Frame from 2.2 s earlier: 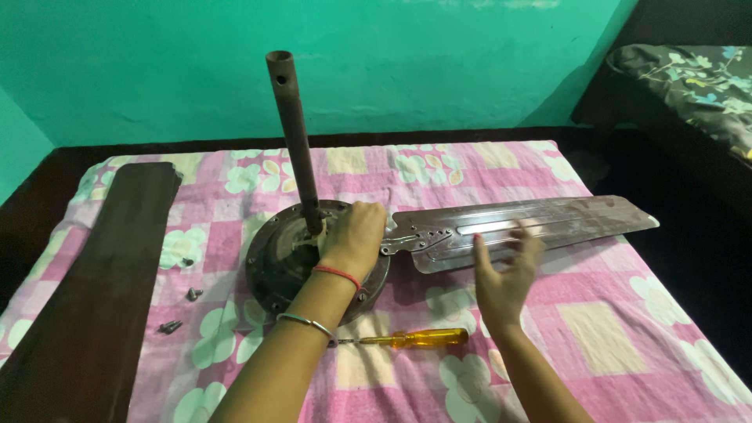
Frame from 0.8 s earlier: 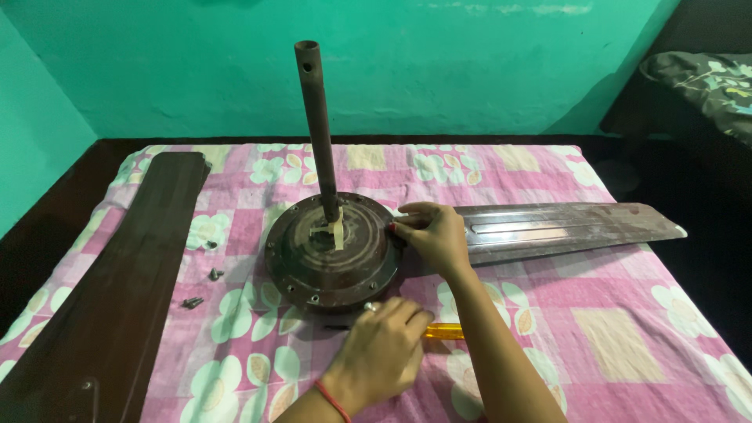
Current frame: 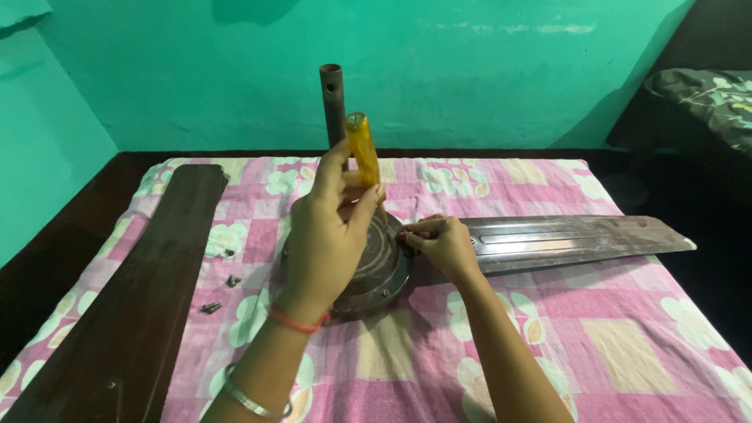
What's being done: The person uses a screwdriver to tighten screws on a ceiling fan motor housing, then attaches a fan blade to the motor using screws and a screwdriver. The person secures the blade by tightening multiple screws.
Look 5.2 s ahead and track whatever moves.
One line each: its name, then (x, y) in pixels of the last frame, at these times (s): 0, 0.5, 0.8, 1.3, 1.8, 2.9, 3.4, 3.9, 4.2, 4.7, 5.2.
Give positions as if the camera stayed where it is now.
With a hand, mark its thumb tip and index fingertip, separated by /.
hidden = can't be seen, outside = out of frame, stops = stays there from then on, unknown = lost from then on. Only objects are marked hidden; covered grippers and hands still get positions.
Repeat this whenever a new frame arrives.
yellow-handled screwdriver: (371, 179) (406, 166) (410, 165) (409, 161) (410, 158) (412, 152) (411, 151) (410, 151) (412, 149) stops
left hand: (379, 187)/(359, 138) (411, 169)/(396, 105) (423, 166)/(403, 100) (425, 154)/(415, 90) (425, 150)/(416, 85) (425, 144)/(421, 80) (424, 138)/(418, 80) (427, 137)/(419, 87) (428, 133)/(424, 80) (428, 132)/(422, 91) (430, 121)/(426, 76)

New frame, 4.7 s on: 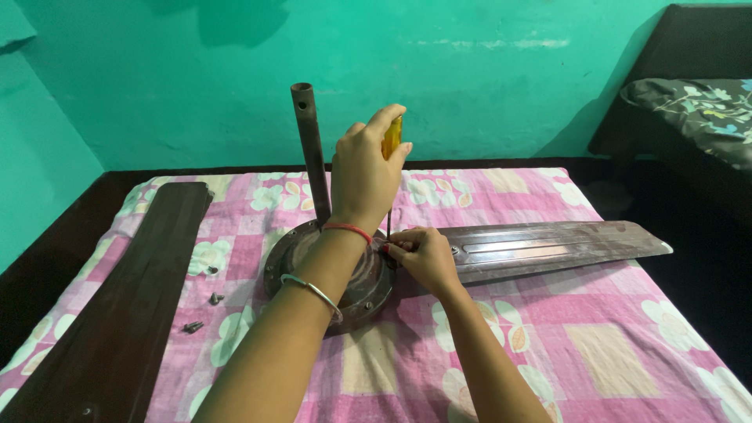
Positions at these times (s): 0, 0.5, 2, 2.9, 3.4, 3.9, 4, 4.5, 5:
yellow-handled screwdriver: (390, 165) (391, 161) (395, 164) (398, 161) (404, 164) (411, 160) stops
left hand: (405, 148)/(397, 108) (406, 137)/(399, 94) (411, 140)/(401, 102) (412, 146)/(409, 98) (419, 148)/(410, 104) (427, 142)/(423, 106) (425, 139)/(423, 101) (421, 143)/(418, 103) (420, 150)/(421, 104)
right hand: (389, 247)/(391, 238) (387, 248)/(389, 239) (388, 246)/(389, 236) (388, 246)/(388, 235) (391, 247)/(390, 238) (390, 245)/(393, 237) (391, 245)/(392, 237) (390, 246)/(389, 236) (501, 256)/(570, 267)

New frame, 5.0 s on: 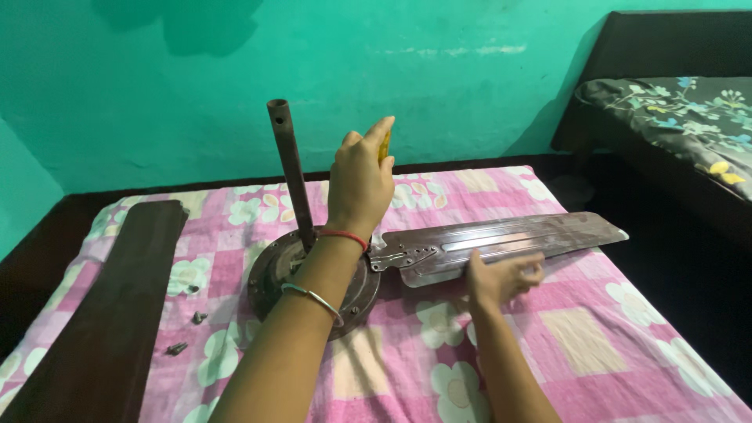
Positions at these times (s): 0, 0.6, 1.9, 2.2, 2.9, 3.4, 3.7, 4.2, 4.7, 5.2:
yellow-handled screwdriver: (381, 167) (382, 168) (368, 178) (368, 179) (370, 178) (373, 172) (372, 176) stops
brown fan blade: (503, 243) (512, 239) (531, 231) (528, 226) stops
left hand: (390, 159)/(387, 116) (391, 161)/(389, 116) (380, 160)/(369, 117) (379, 162)/(370, 116) (379, 160)/(372, 112) (385, 153)/(374, 110) (381, 153)/(373, 109) (384, 157)/(376, 119) (389, 152)/(381, 112) (384, 152)/(373, 112)
right hand: (477, 255)/(540, 259) (472, 246)/(468, 246) (464, 246)/(470, 241) (459, 244)/(473, 236) stops

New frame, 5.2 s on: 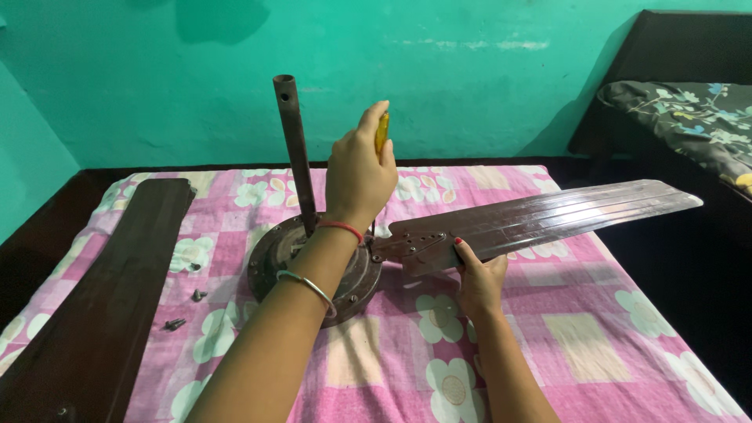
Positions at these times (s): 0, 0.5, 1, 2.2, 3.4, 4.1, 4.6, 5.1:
left hand: (395, 139)/(386, 96) (382, 150)/(370, 106) (385, 144)/(378, 102) (386, 143)/(378, 106) (392, 147)/(385, 106) (396, 150)/(386, 104) (396, 155)/(392, 105) (389, 157)/(381, 107)

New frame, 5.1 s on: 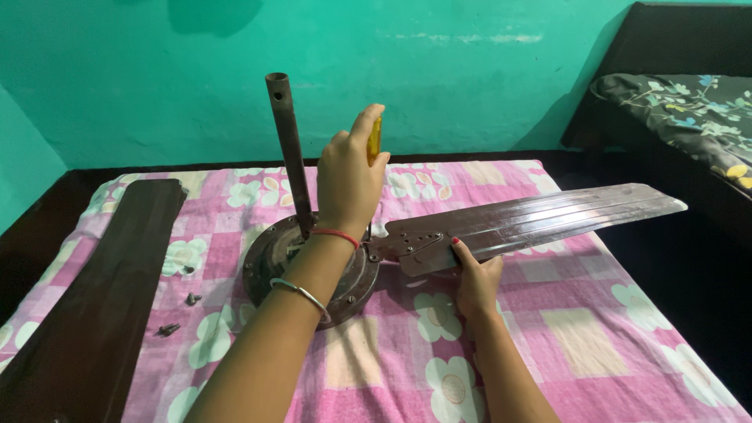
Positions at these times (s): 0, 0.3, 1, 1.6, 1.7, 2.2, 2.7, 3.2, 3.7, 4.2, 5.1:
yellow-handled screwdriver: (372, 166) (387, 161) (378, 198) (395, 320) (388, 329) (386, 342) stops
left hand: (387, 156)/(378, 105) (395, 155)/(392, 101) (397, 178)/(390, 129) (375, 329)/(355, 324) (368, 341)/(353, 336) (387, 288)/(372, 247) (384, 278)/(371, 241) (384, 276)/(370, 244) (386, 274)/(370, 242) (385, 275)/(369, 247) (224, 268)/(216, 242)
right hand: (460, 242)/(471, 238) (438, 249)/(441, 245) (439, 245)/(427, 241) (491, 245)/(478, 240) (486, 246)/(498, 239) (404, 260)/(409, 220) (408, 276)/(375, 234) (409, 277)/(375, 237) (410, 276)/(374, 237) (409, 270)/(374, 236) (326, 292)/(302, 268)

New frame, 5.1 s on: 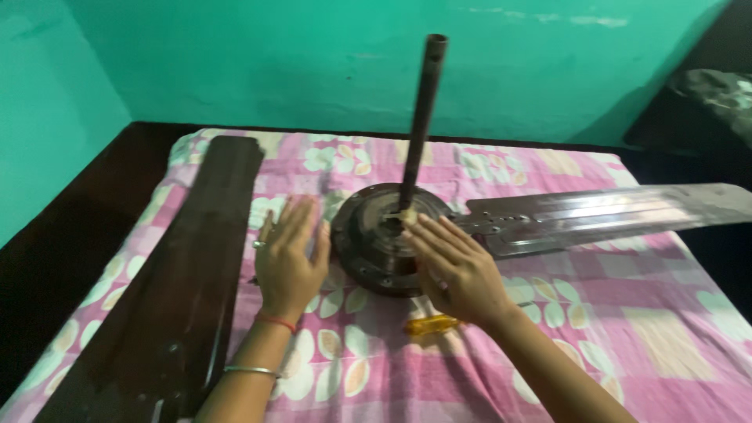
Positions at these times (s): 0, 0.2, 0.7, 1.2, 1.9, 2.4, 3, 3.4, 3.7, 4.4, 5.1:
yellow-handled screwdriver: (458, 321) (458, 321) (458, 321) (458, 321) (458, 321) (458, 321) (458, 321) (458, 321) (456, 305) (423, 273) (422, 273)
small metal screw: (270, 226) (270, 226) (270, 226) hidden hidden (475, 226) (451, 228) stops
left hand: (323, 226)/(316, 201) (245, 234)/(244, 213) (233, 250)/(238, 231) (240, 254)/(244, 236) (303, 232)/(298, 227) (432, 327)/(433, 311) (424, 325)/(427, 305) (426, 322)/(429, 305) (431, 321)/(432, 303) (402, 275)/(398, 250) (401, 275)/(397, 252)
right hand: (422, 259)/(404, 233) (348, 271)/(327, 251) (291, 263)/(261, 252) (280, 248)/(265, 238) (332, 240)/(317, 220) (479, 228)/(477, 213) (460, 228)/(456, 219) (463, 231)/(454, 221) (462, 230)/(454, 223) (452, 229)/(449, 219) (450, 228)/(450, 220)

